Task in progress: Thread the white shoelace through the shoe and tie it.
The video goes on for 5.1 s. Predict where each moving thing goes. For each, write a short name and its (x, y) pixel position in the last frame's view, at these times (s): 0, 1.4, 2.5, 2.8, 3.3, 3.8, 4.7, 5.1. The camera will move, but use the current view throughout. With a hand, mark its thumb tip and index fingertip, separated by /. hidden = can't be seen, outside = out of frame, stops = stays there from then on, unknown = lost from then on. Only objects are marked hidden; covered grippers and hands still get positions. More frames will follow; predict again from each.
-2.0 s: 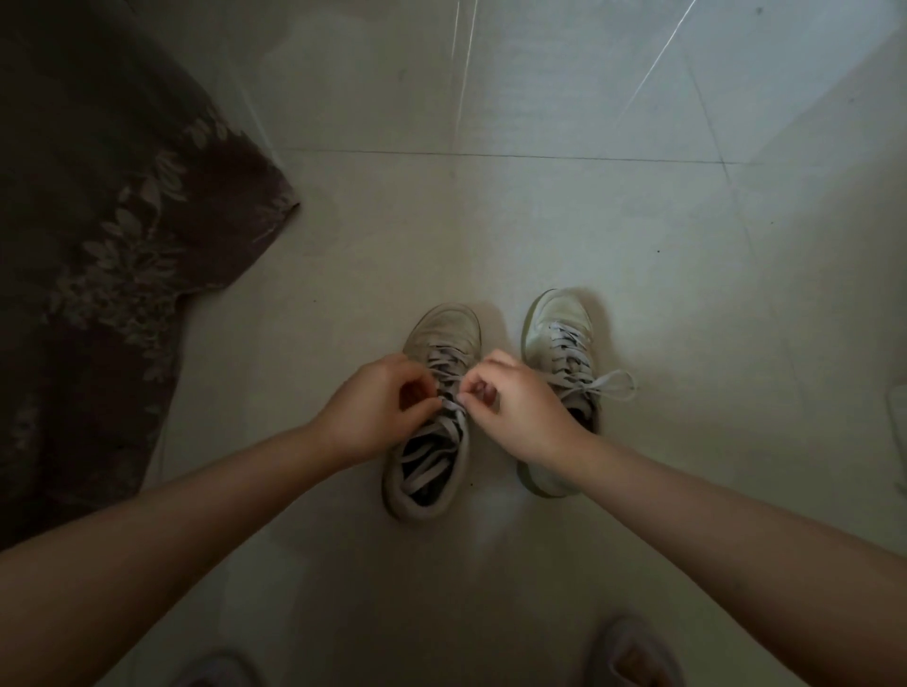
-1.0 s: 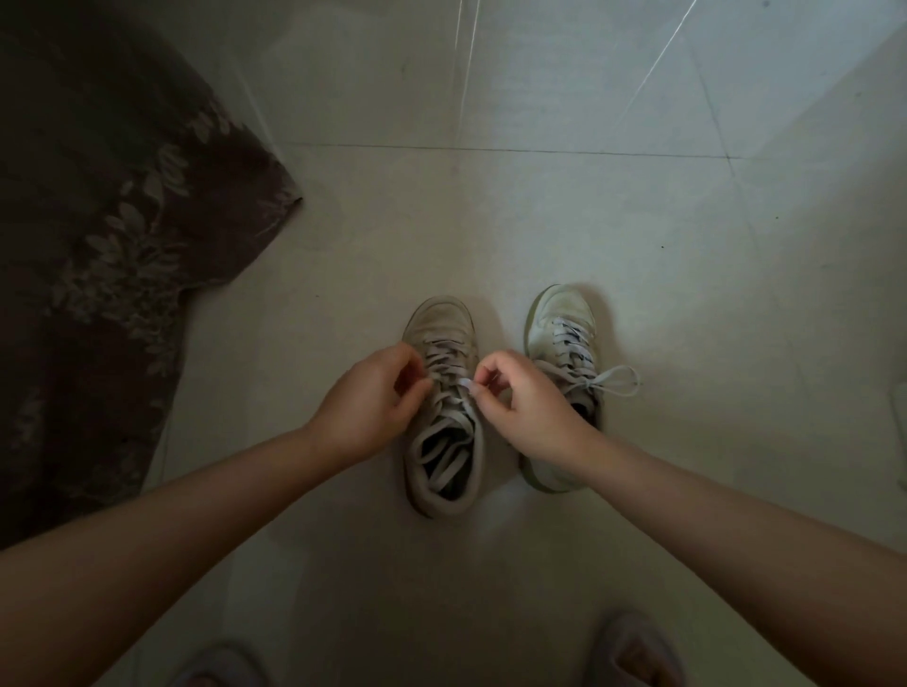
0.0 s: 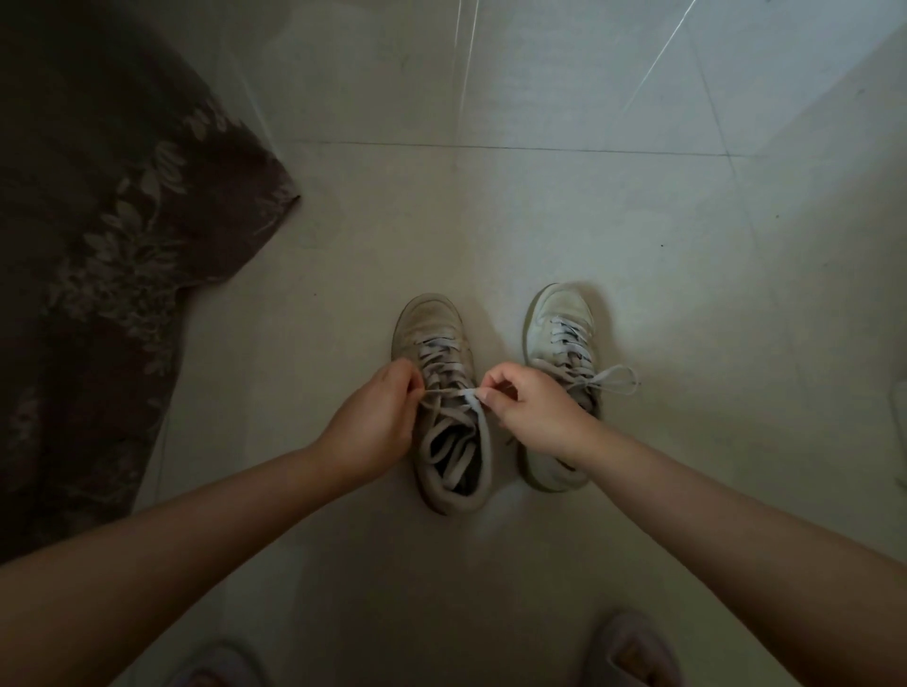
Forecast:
off-white sneaker: (444, 401) (461, 360) stops
white shoelace: (449, 391) (461, 351) (472, 360) (471, 360) (467, 363) (464, 359) (467, 342) (476, 325)
left hand: (420, 386)/(415, 394) (430, 326)/(436, 354) (469, 361)/(471, 378) (472, 381)/(478, 332) (470, 381)/(460, 378) (460, 376)/(461, 393) (471, 313)/(472, 320) (481, 328)/(487, 325)
right hand: (474, 387)/(477, 395) (480, 351)/(483, 362) (477, 381)/(465, 375) (487, 384)/(463, 370) (487, 383)/(461, 386) (485, 382)/(461, 365) (488, 347)/(481, 358) (484, 334)/(467, 287)

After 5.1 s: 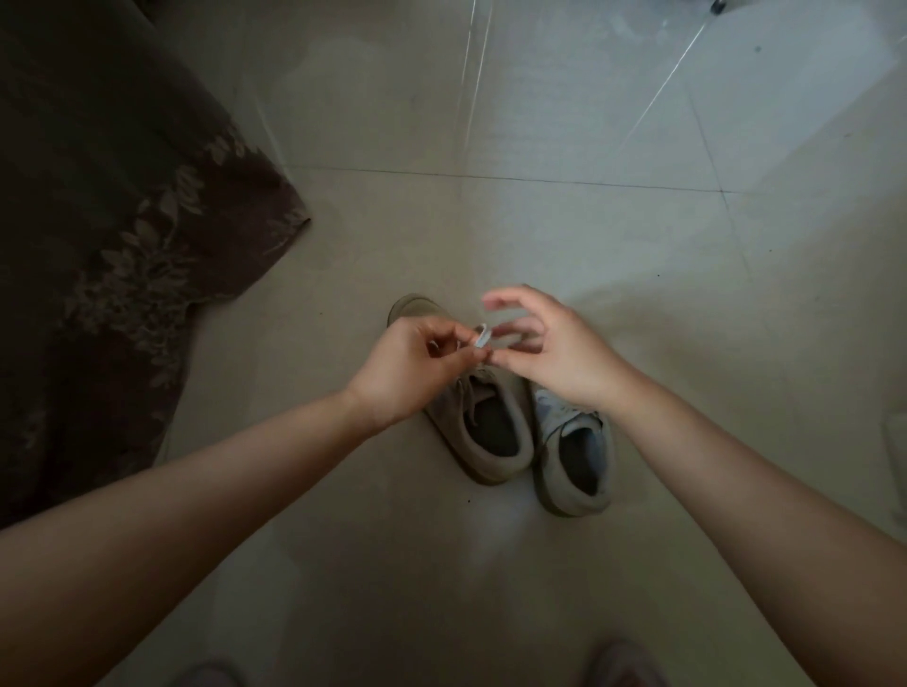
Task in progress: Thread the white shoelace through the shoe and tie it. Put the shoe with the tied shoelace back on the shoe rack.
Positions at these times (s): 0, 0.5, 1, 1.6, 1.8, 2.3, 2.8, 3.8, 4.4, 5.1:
off-white sneaker: (459, 390) (459, 390) (468, 384) (462, 397) (464, 389) (449, 388) (444, 388) (441, 379) (492, 338) (586, 263)
off-white sneaker: (570, 418) (570, 418) (570, 418) (570, 418) (570, 418) (570, 418) (570, 418) (566, 398) (578, 333) outside
white shoelace: (478, 348) (471, 366) (476, 379) (464, 369) (465, 360) (458, 371) (458, 378) (454, 377) (498, 343) (551, 279)
left hand: (482, 351)/(488, 349) (442, 353)/(447, 356) (444, 367)/(443, 413) (469, 368)/(487, 389) (464, 366)/(469, 359) (458, 406)/(470, 373) (416, 376)/(422, 378) (441, 500)/(433, 477) (509, 445)/(480, 443) (538, 374)/(545, 380)
right hand: (486, 358)/(470, 312) (533, 322)/(509, 316) (508, 379)/(484, 339) (515, 361)/(515, 369) (475, 348)/(508, 371) (452, 387)/(478, 386) (490, 369)/(497, 374) (542, 506)/(575, 490) (530, 452)/(543, 444) (597, 397)/(589, 385)

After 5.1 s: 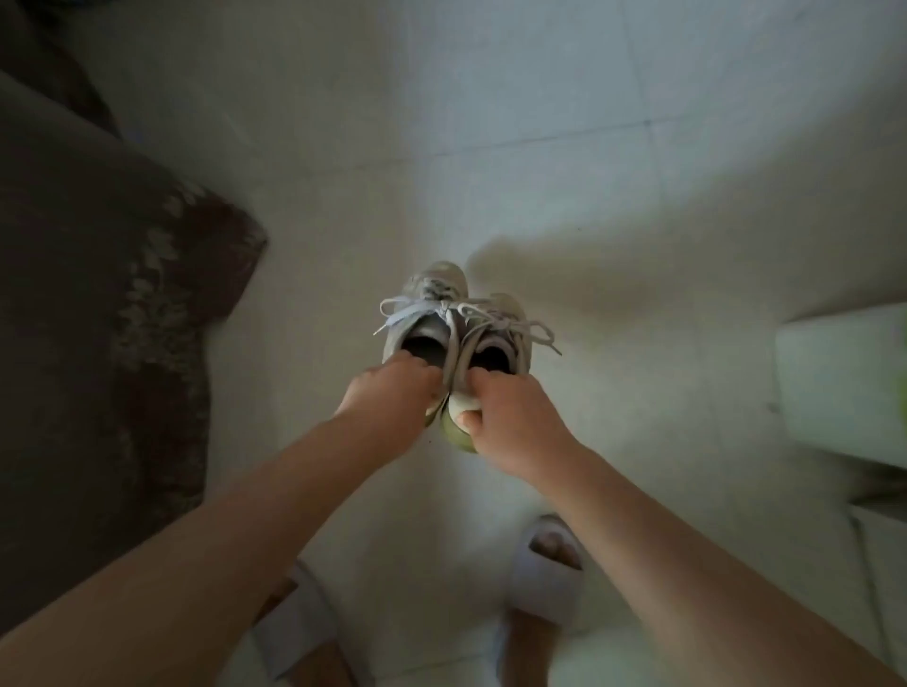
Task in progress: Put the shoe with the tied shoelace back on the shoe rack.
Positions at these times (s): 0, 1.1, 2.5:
off-white sneaker: (427, 329) hidden outside
white shoelace: (437, 305) hidden outside

